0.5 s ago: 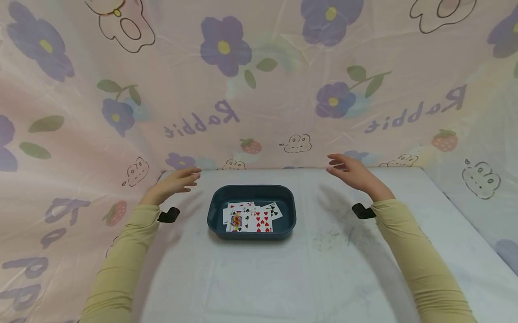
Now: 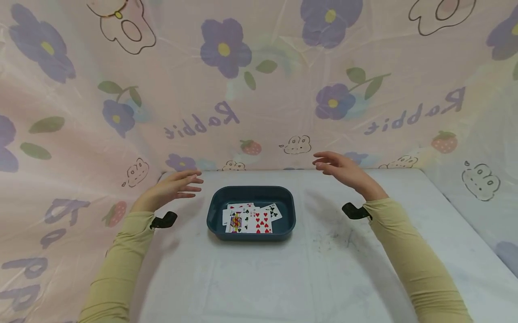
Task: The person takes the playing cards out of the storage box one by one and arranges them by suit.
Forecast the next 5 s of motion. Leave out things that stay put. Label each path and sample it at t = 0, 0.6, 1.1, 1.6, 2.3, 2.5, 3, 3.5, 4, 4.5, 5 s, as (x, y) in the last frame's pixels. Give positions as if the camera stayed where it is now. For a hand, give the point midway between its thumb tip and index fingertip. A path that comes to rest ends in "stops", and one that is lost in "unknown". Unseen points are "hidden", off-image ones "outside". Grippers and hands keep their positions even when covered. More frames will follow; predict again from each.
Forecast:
nine of hearts card: (262, 223) (262, 223) (262, 223) (262, 223) (262, 223) (262, 223) (262, 223) (261, 223) (261, 219) (258, 210) (271, 190)
left hand: (199, 176) (206, 194) (213, 201) (213, 205) stops
right hand: (318, 161) (295, 165) (274, 168) (258, 177) (251, 195) (251, 199) (252, 207) (254, 212) (259, 208) (265, 198) (282, 183)

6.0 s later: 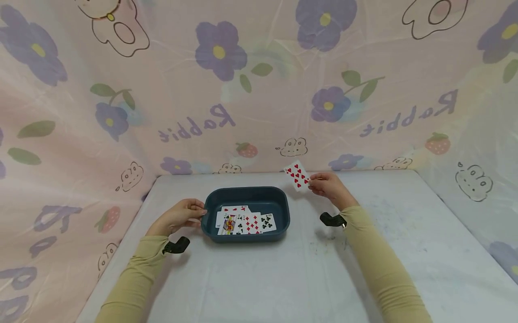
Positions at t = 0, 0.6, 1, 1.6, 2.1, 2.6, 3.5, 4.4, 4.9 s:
nine of hearts card: (298, 176) (297, 181) (296, 187) (298, 190) stops
right hand: (313, 181) (309, 189) (309, 193) (312, 193) (313, 193) (312, 194) (267, 175) (246, 198) (248, 202)

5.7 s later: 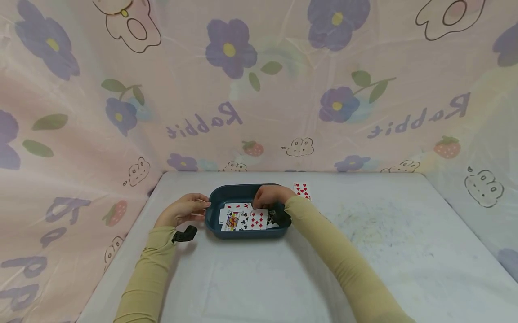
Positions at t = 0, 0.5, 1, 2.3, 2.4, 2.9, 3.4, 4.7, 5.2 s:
nine of diamonds card: (257, 220) (256, 212) (255, 199) (298, 186) (303, 184) (323, 180) (326, 186) (324, 192) (324, 192)
right hand: (256, 209) (260, 201) (265, 192) (314, 184) (318, 186) (335, 191) (338, 196) stops

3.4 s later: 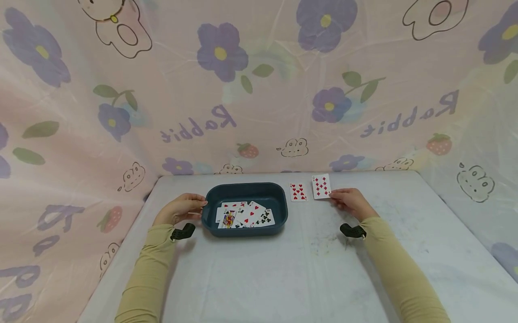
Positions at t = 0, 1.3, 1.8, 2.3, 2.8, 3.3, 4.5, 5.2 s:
three of hearts card: (252, 215) (252, 215) (252, 215) (252, 215) (252, 215) (252, 215) (250, 216) (241, 220)
right hand: (333, 195) (332, 198) (332, 197) (317, 181) (274, 172) (256, 183) (253, 198) (249, 202)

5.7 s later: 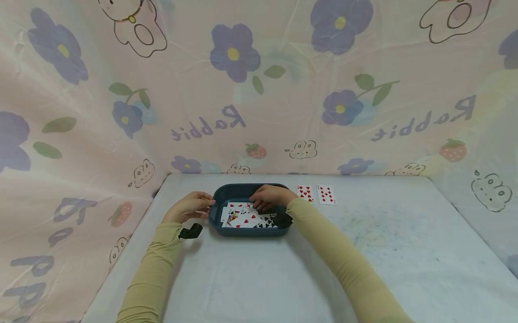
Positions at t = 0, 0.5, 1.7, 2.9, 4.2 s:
nine of spades card: hidden hidden hidden (251, 206) (303, 182)
right hand: (252, 201) (248, 208) (242, 207) (263, 200) (318, 191)

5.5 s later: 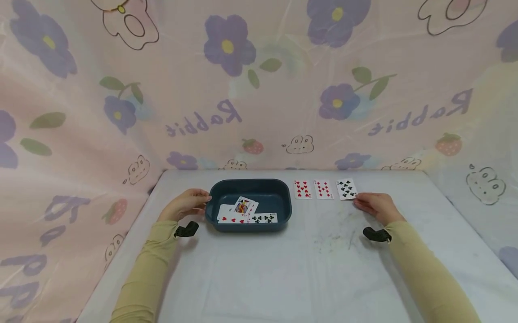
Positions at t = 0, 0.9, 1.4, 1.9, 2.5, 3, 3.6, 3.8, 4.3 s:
right hand: (360, 197) (360, 196) (360, 196) (356, 187) (288, 167) (256, 182) (248, 194) (246, 196) (242, 197)

